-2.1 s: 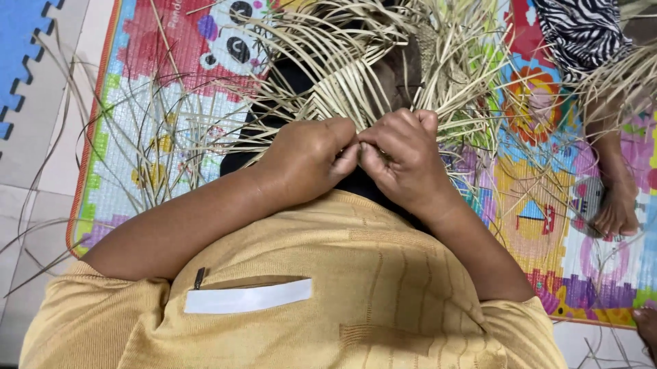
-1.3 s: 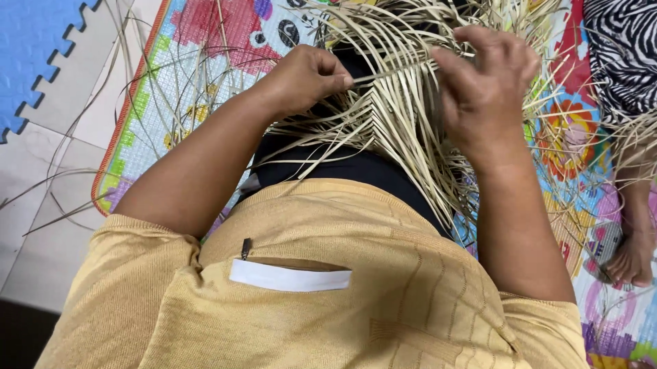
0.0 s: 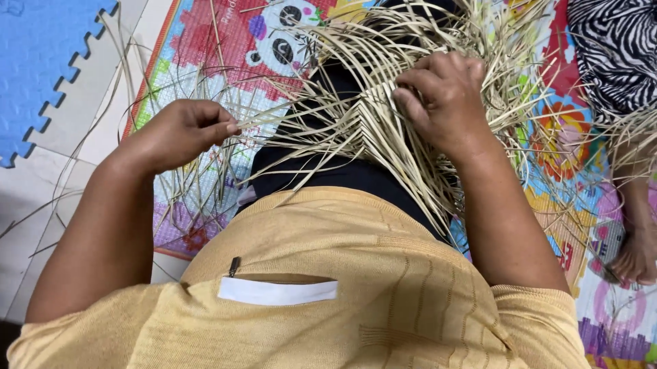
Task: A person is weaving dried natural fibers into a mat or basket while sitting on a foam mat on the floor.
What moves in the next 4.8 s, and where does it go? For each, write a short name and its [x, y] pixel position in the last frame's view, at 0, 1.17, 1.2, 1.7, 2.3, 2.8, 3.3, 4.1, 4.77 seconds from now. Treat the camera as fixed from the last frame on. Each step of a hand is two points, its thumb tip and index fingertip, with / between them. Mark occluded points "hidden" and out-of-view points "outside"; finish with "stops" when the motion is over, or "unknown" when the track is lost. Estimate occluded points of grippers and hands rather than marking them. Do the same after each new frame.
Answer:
partly woven fiber basket: [390, 108] [399, 101] [399, 101] [399, 101] [399, 101] [394, 98] [395, 94] [396, 98] [400, 90]
thin dried fiber strip: [334, 105] [361, 98] [362, 99] [373, 89] [382, 80] [392, 78] hidden hidden hidden
long dried fiber strip: hidden hidden hidden hidden hidden hidden hidden [499, 248] [413, 166]
left hand: [234, 130]/[233, 140] [247, 147]/[249, 154] [248, 147]/[249, 154] [253, 139]/[253, 148] [344, 93]/[327, 83] [375, 84]/[368, 93] [383, 87]/[378, 88] [384, 86]/[379, 102] [396, 171]/[404, 167]
right hand: [396, 93]/[399, 83] [440, 66]/[439, 69] [456, 55]/[455, 55] [447, 65]/[446, 66] [439, 58]/[442, 58] [467, 57]/[470, 58] [522, 253]/[513, 257] [501, 258]/[501, 266] [428, 168]/[427, 168]

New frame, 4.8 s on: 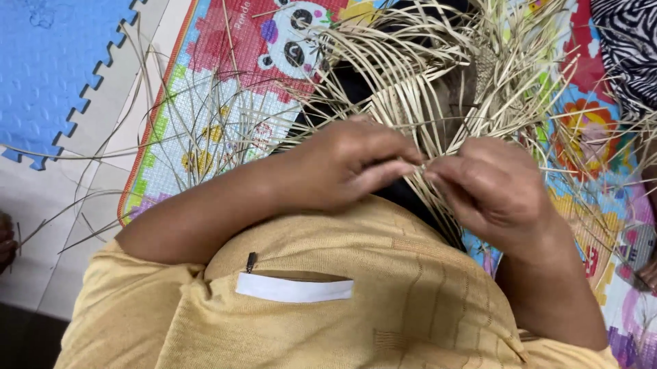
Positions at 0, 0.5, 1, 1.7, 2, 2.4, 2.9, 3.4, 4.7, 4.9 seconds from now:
long dried fiber strip: [423, 167] hidden hidden [475, 159] [459, 205] [406, 196] [393, 193] stops
left hand: [402, 172]/[411, 168] [5, 43]/[7, 73] [85, 161]/[86, 154] [348, 82]/[351, 90] [284, 123]/[290, 124] [302, 153]/[304, 150] [397, 69]/[363, 75] [411, 68]/[397, 62] [416, 71]/[399, 57] [417, 74]/[401, 63]
right hand: [436, 169]/[434, 169] [523, 75]/[525, 80] [608, 93]/[588, 85] [600, 236]/[578, 216] [616, 267]/[609, 262] [555, 229]/[556, 219] [437, 98]/[433, 98] [425, 104]/[422, 106] outside [459, 29]/[453, 32]

